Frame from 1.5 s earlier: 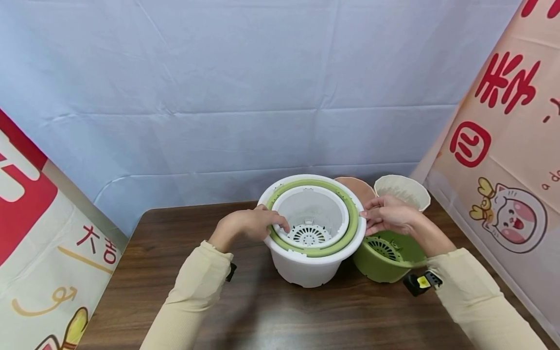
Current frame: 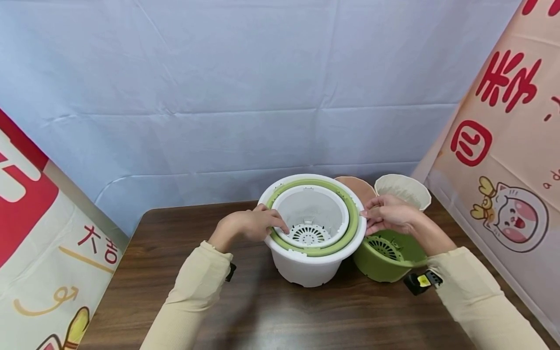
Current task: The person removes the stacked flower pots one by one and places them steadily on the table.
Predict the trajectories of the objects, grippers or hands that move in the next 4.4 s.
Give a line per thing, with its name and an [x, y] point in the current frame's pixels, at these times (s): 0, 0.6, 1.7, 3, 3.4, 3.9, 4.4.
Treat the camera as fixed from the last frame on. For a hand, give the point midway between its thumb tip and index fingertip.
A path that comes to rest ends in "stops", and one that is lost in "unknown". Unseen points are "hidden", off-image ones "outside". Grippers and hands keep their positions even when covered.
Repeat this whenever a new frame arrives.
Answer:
small white flower pot: [309, 217] [309, 216] [310, 215] [304, 209] [303, 208] [303, 207] [301, 204]

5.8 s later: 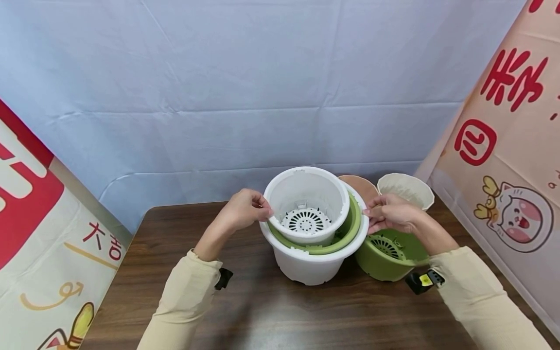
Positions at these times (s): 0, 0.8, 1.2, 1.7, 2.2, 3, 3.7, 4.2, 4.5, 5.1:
small white flower pot: [306, 205] [306, 206] [305, 205] [306, 205] [304, 201] [296, 189] [276, 176] [247, 170] [232, 168] [213, 177]
left hand: [277, 214] [275, 201] [280, 212] [276, 210] [273, 204] [261, 193] [239, 183] [211, 180] [199, 180] [186, 189]

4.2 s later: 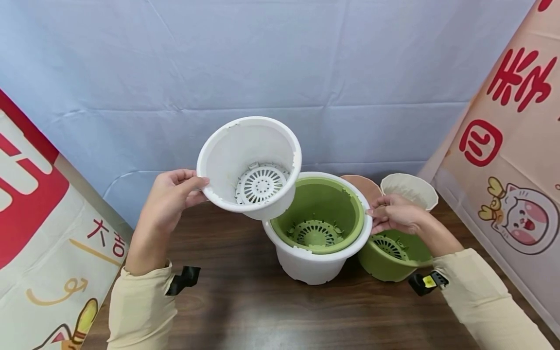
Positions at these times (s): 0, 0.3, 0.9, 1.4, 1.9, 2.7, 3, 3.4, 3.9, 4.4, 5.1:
small white flower pot: [250, 168] [235, 167] [216, 175] [221, 189] [225, 198] [235, 207] [239, 207] stops
left hand: [215, 178] [202, 179] [190, 187] [197, 199] [204, 207] [219, 215] [224, 216] stops

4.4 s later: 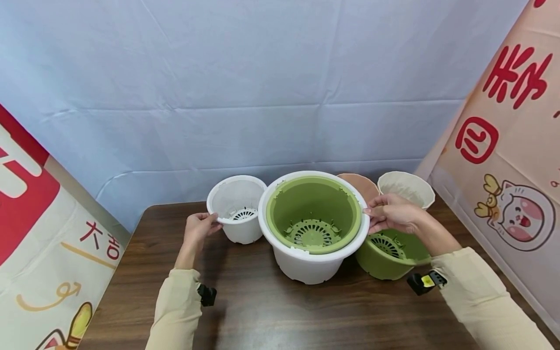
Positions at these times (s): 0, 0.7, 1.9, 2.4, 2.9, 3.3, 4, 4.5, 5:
left hand: [223, 214] [221, 215] [229, 205] [238, 205] [247, 204] [255, 205] [261, 201] [270, 202] [273, 204]

